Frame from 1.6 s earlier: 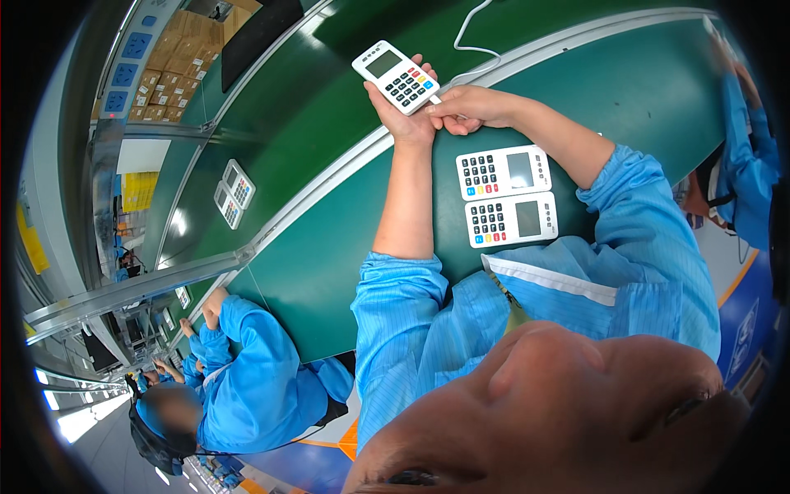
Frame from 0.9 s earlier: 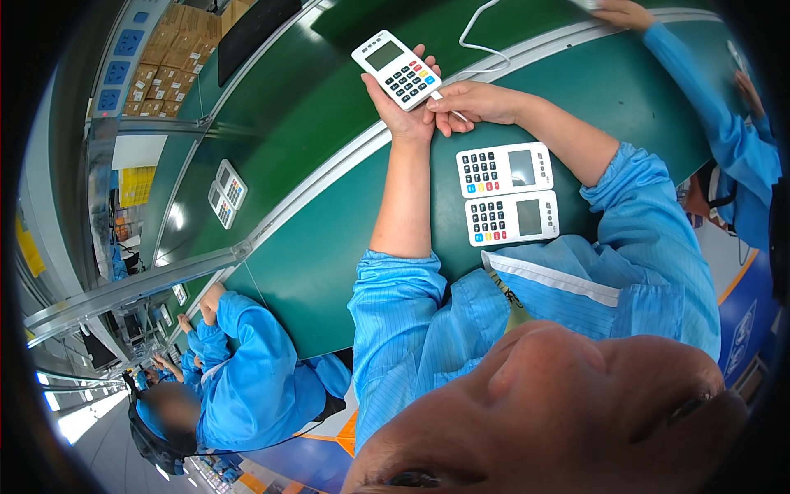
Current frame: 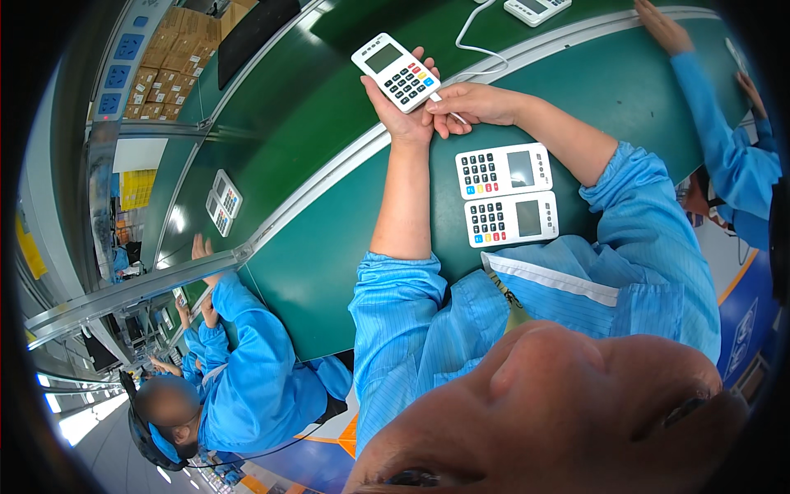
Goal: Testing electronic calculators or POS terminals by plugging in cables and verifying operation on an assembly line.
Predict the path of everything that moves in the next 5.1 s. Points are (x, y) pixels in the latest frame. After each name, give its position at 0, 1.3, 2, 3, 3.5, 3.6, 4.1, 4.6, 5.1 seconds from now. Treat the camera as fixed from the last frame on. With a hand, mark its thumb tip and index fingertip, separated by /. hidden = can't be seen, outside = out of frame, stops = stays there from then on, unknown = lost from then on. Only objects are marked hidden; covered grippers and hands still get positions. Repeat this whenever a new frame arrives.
white POS terminal: (395, 73) (396, 73) (398, 61) (342, 65) (309, 133) stops
white POS terminal: (511, 219) (511, 219) (511, 219) (511, 219) (511, 219) (511, 219) (521, 227) (398, 241) (399, 248)
white USB cable: (479, 72) (479, 73) (480, 61) (485, 47) (510, 38) (517, 38) (529, 28) (531, 26) (515, 37)
left hand: (360, 82)/(393, 50) (359, 82)/(394, 51) (363, 79)/(413, 55) (330, 66)/(344, 60) (459, 151)/(447, 141) (510, 203)/(499, 186) (525, 250)/(512, 209) (419, 254)/(377, 241) (406, 264)/(385, 233)
right hand: (432, 104)/(431, 126) (432, 106)/(430, 126) (430, 87)/(430, 113) (453, 72)/(449, 88) (466, 63)/(459, 72) (466, 59)/(460, 70) (462, 51)/(456, 61) (462, 49)/(457, 59) (464, 68)/(456, 74)

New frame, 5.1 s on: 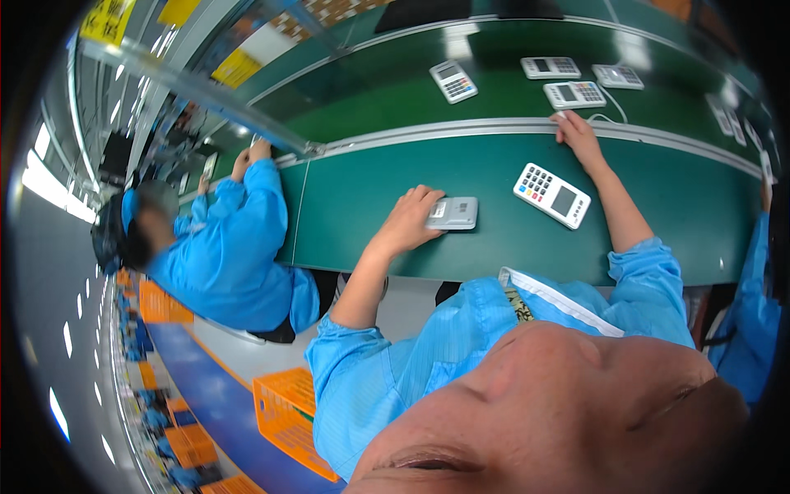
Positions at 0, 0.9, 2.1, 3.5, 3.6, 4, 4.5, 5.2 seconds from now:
white POS terminal: (444, 212) (516, 96) (519, 96) stops
white USB cable: (605, 117) (585, 125) (587, 131) (586, 134) stops
left hand: (441, 229)/(442, 193) (481, 83)/(528, 89) (485, 85)/(533, 91) stops
right hand: (560, 119)/(552, 122) (538, 134)/(536, 149) (538, 138)/(540, 156) stops

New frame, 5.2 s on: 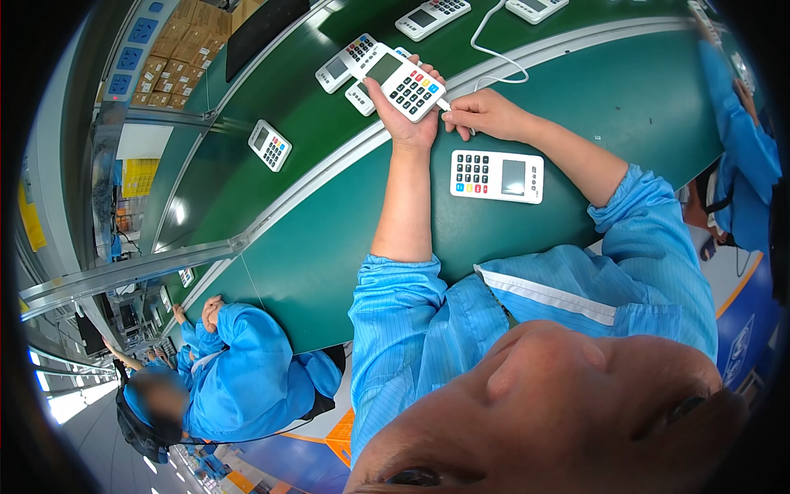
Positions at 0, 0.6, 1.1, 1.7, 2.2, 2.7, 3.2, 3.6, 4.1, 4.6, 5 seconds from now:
white POS terminal: (401, 82) (417, 63) (458, 18) (496, 2) stops
white POS terminal: (496, 177) (496, 177) (496, 177) (496, 177) (505, 162) (522, 182) (429, 65) (437, 62) stops
white USB cable: (504, 80) (502, 58) (533, 39) (533, 36) (542, 36) (564, 36) (512, 57) (526, 58) (526, 67) (515, 70) (515, 68)
left hand: (360, 82)/(414, 60) (394, 68)/(426, 48) (424, 9)/(456, 22) (481, 106)/(476, 90) (490, 186)/(490, 151) (516, 209)/(514, 156) (386, 66)/(440, 43) (393, 65)/(445, 38) (401, 65)/(451, 43) stops
right hand: (448, 117)/(456, 132) (453, 85)/(450, 106) (493, 61)/(488, 80) (502, 53)/(486, 62) (506, 50)/(491, 59) (515, 55)/(500, 45) (489, 95)/(488, 109) (487, 90)/(492, 107) (489, 86)/(497, 108) (576, 250)/(556, 280) (548, 255)/(519, 278)

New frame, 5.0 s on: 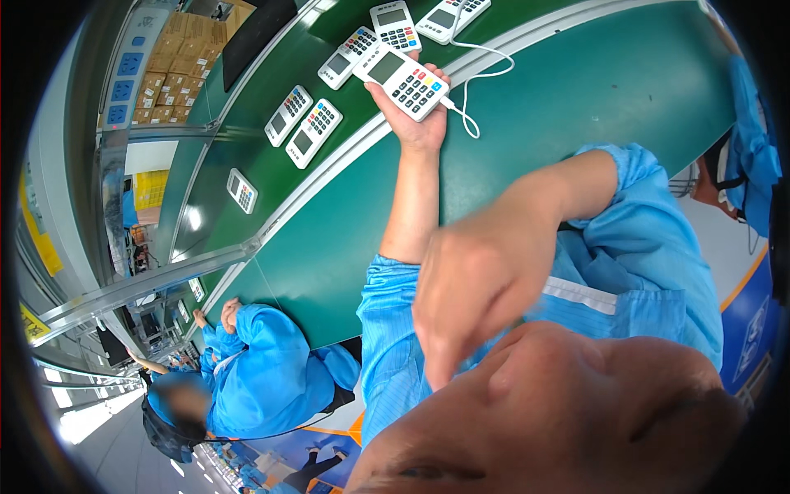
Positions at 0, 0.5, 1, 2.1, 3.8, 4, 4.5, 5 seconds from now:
white POS terminal: (402, 79) (387, 74) (320, 102) (259, 173) hidden hidden hidden hidden
white USB cable: (489, 74) (487, 70) (495, 61) hidden (489, 21) (491, 24) (501, 30) (529, 55)
white POS terminal: hidden hidden hidden outside (405, 74) (396, 80) (399, 85) (394, 92)
left hand: (360, 88)/(414, 55) (350, 88)/(395, 51) (293, 125)/(310, 87) (255, 165)/(250, 171) (414, 64)/(411, 54) (397, 70)/(396, 63) (355, 102)/(394, 64) (347, 115)/(380, 63)
right hand: (467, 339)/(430, 361) (436, 92)/(438, 109) (460, 117)/(465, 128) outside (447, 75)/(431, 57) (443, 78)/(428, 60) (448, 78)/(444, 72) (462, 119)/(460, 124)

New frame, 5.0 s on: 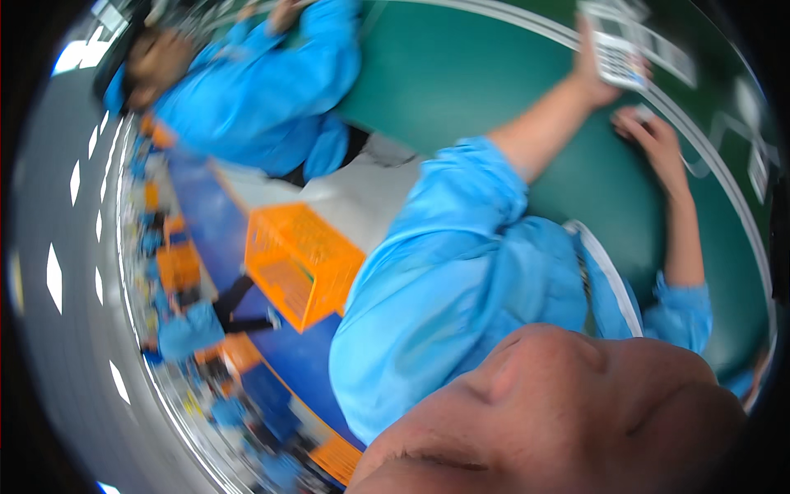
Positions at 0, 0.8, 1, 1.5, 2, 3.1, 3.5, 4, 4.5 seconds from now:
white USB cable: (701, 167) (686, 140) (688, 142) (705, 151) (703, 141) (696, 152) (691, 148) (680, 135) (688, 142)
white POS terminal: (615, 52) (621, 53) (623, 54) (627, 57) (639, 49) (655, 59) (648, 59) (647, 64) (667, 68)
left hand: (572, 15)/(632, 32) (579, 11)/(634, 35) (583, 14)/(636, 39) (588, 20)/(646, 54) (581, 33)/(604, 46) (381, 293)/(363, 310) (521, 244)/(526, 248) (629, 163)/(640, 166) (607, 85)/(609, 80)
right hand: (628, 121)/(619, 120) (629, 104)/(622, 125) (631, 103)/(624, 125) (642, 105)/(627, 108) (648, 96)/(636, 90) (660, 98)/(650, 88) (655, 97)/(645, 89) (642, 96)/(632, 93) (661, 100)/(650, 98)

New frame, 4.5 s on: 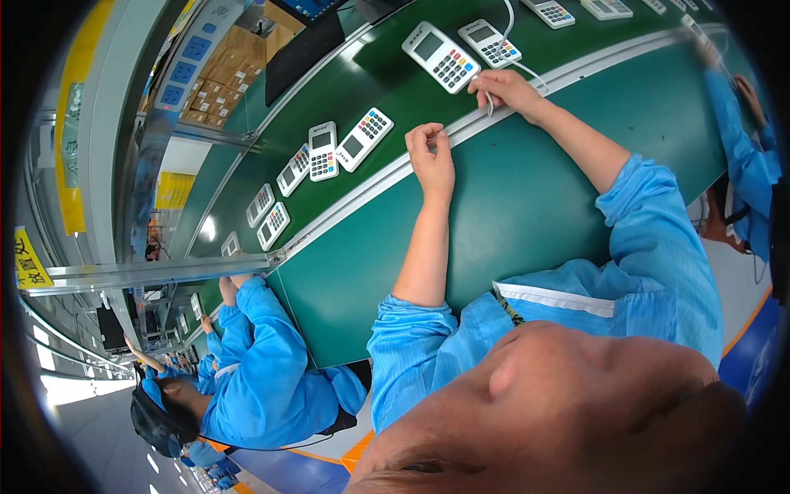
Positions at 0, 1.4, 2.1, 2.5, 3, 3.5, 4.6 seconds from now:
white USB cable: (528, 72) (529, 55) (556, 27) (544, 29) (557, 59) (557, 74) (543, 65)
white POS terminal: (441, 57) (507, 15) stops
white POS terminal: (490, 43) (479, 61) (515, 78) (476, 52) (456, 76) (466, 73) (483, 61)
left hand: (443, 134)/(439, 129) (481, 95)/(449, 63) (518, 98)/(493, 71) (477, 67)/(461, 59) (424, 75)/(451, 61) (423, 76)/(464, 58) (440, 63)/(477, 49)
right hand: (478, 82)/(473, 92) (522, 31)/(520, 41) (513, 23)/(514, 33) (533, 40)/(524, 33) (513, 74)/(504, 86) (499, 92)/(501, 114) (507, 84)/(511, 101)

